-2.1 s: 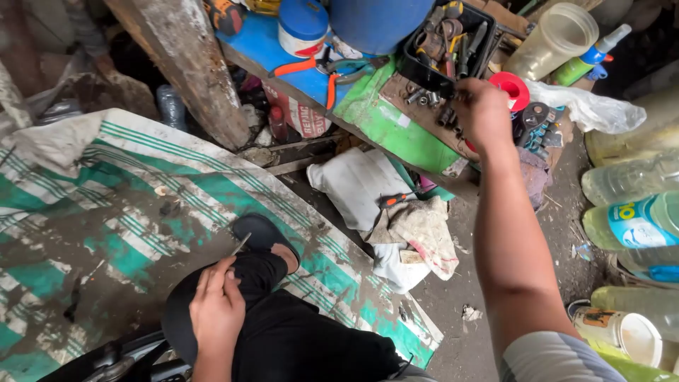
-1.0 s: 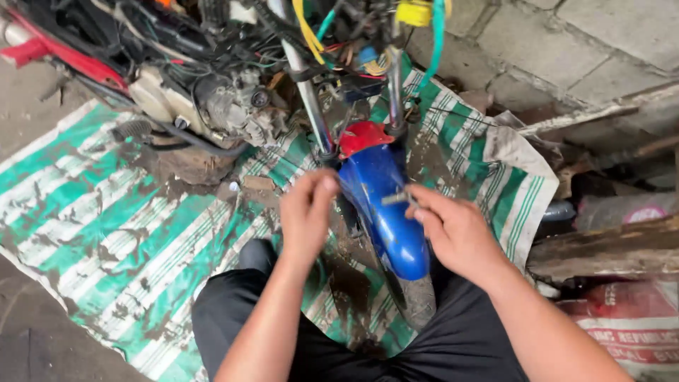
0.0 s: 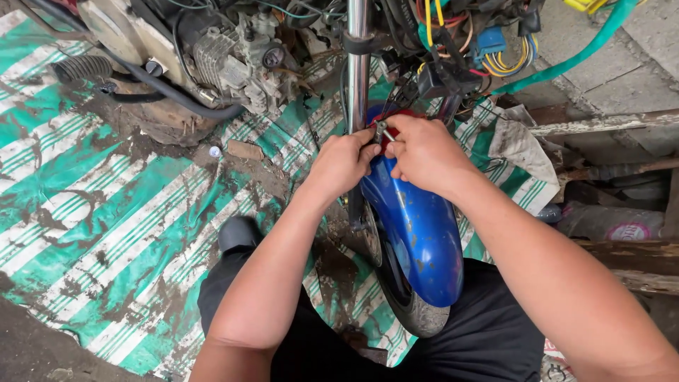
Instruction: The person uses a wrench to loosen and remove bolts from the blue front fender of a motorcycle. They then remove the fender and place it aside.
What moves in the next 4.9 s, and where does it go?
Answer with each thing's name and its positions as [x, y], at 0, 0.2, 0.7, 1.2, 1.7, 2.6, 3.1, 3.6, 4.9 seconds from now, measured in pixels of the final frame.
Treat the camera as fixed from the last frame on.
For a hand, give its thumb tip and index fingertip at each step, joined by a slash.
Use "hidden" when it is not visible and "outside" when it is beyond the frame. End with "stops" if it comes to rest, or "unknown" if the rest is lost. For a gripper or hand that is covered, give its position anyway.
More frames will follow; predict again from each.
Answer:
left hand: [378, 146]/[376, 132] [375, 145]/[372, 134] [374, 145]/[373, 138] [379, 140]/[377, 133] [375, 148]/[371, 140] [373, 139]/[374, 151] [371, 137]/[372, 150] [377, 144]/[373, 139] [371, 140]/[372, 145]
right hand: [389, 145]/[385, 124] [390, 149]/[388, 128] [380, 151]/[379, 165] [389, 143]/[390, 145] [389, 136]/[399, 138] [397, 147]/[389, 130] [390, 153]/[393, 151] [403, 119]/[391, 117] [386, 156]/[394, 152]

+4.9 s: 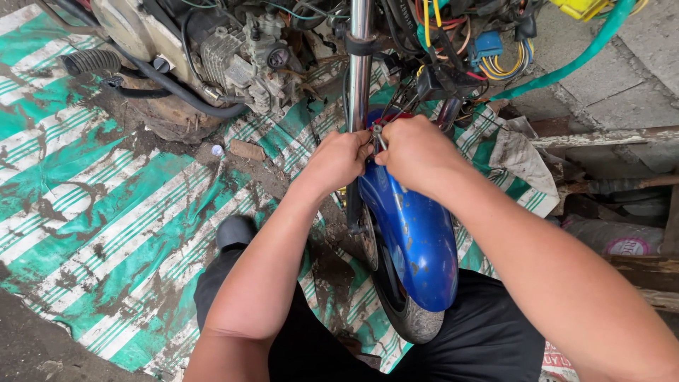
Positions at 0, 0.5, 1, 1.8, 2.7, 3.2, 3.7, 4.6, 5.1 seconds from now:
left hand: [370, 145]/[371, 150] [374, 149]/[364, 152] [386, 150]/[363, 152] [378, 151]/[366, 155] stops
right hand: [383, 160]/[392, 157] [377, 155]/[392, 156] [401, 127]/[400, 129] [402, 137]/[390, 139] [378, 133]/[384, 134] [386, 139]/[375, 142] [388, 127]/[387, 124] [384, 142]/[373, 145] [378, 135]/[391, 138]

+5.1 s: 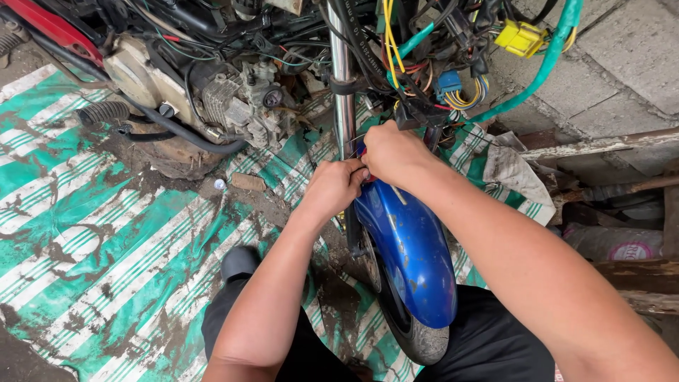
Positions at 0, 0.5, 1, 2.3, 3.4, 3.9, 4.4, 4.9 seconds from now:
small metal socket wrench: [366, 159] [367, 159] [369, 108] hidden [369, 133] [380, 151] [392, 172] [406, 196]
left hand: [366, 169]/[368, 167] [372, 171]/[371, 169] [345, 161]/[353, 161] [351, 144]/[361, 136] [354, 145]/[364, 140] [351, 145]/[366, 144] [351, 137]/[360, 134] [355, 174]/[352, 179]
right hand: [368, 159]/[380, 161] [371, 161]/[364, 157] [370, 145]/[375, 131] [368, 138]/[370, 141] [376, 139]/[366, 130] [363, 149]/[363, 153] [385, 130]/[364, 115] [426, 192]/[418, 180]

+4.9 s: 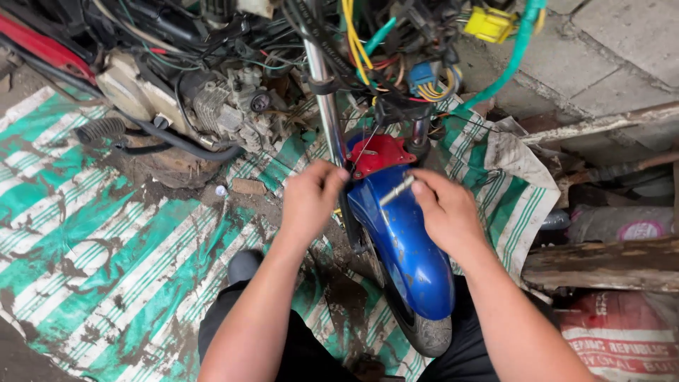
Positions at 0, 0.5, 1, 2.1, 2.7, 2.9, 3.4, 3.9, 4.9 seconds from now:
small metal socket wrench: [398, 190] [405, 215] [502, 218] [520, 288] [519, 284] stops
left hand: [346, 172]/[343, 177] [403, 220]/[408, 210] [348, 187]/[348, 181] [350, 162]/[355, 154] [355, 164]/[356, 163] [363, 165]/[355, 157] [362, 164]/[357, 152] [364, 162]/[357, 151] [312, 137]/[310, 122]
right hand: [417, 185]/[409, 174] [418, 204]/[410, 227] [514, 214]/[494, 225] [512, 281]/[520, 296] [510, 279]/[520, 293] stops

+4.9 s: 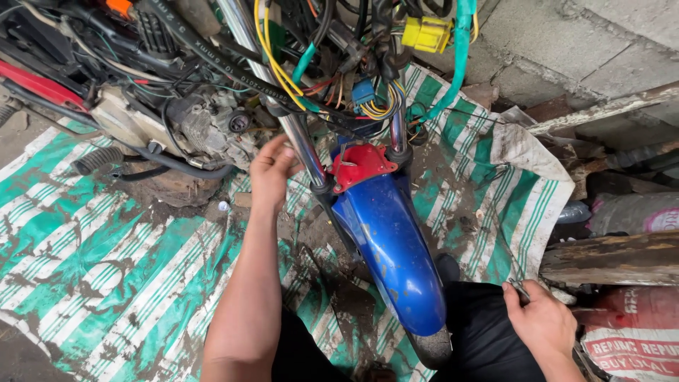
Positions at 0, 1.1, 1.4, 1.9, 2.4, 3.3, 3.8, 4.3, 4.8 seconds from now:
small metal socket wrench: [519, 289] [525, 293] [523, 291] [526, 292] [527, 292] [525, 290] [391, 201] [385, 205] [376, 198]
left hand: [293, 152]/[291, 136] [329, 158]/[323, 149] [325, 154]/[334, 147] [327, 159]/[333, 153] [327, 156]/[330, 151] [328, 153]/[330, 150] [330, 158]/[331, 146] stops
right hand: [508, 285]/[521, 297] [513, 287]/[527, 299] [510, 284]/[523, 294] [513, 286]/[528, 299] [513, 286]/[528, 298] [513, 285]/[527, 297] [395, 206]/[388, 195] [389, 210]/[386, 200] [380, 204]/[378, 194]

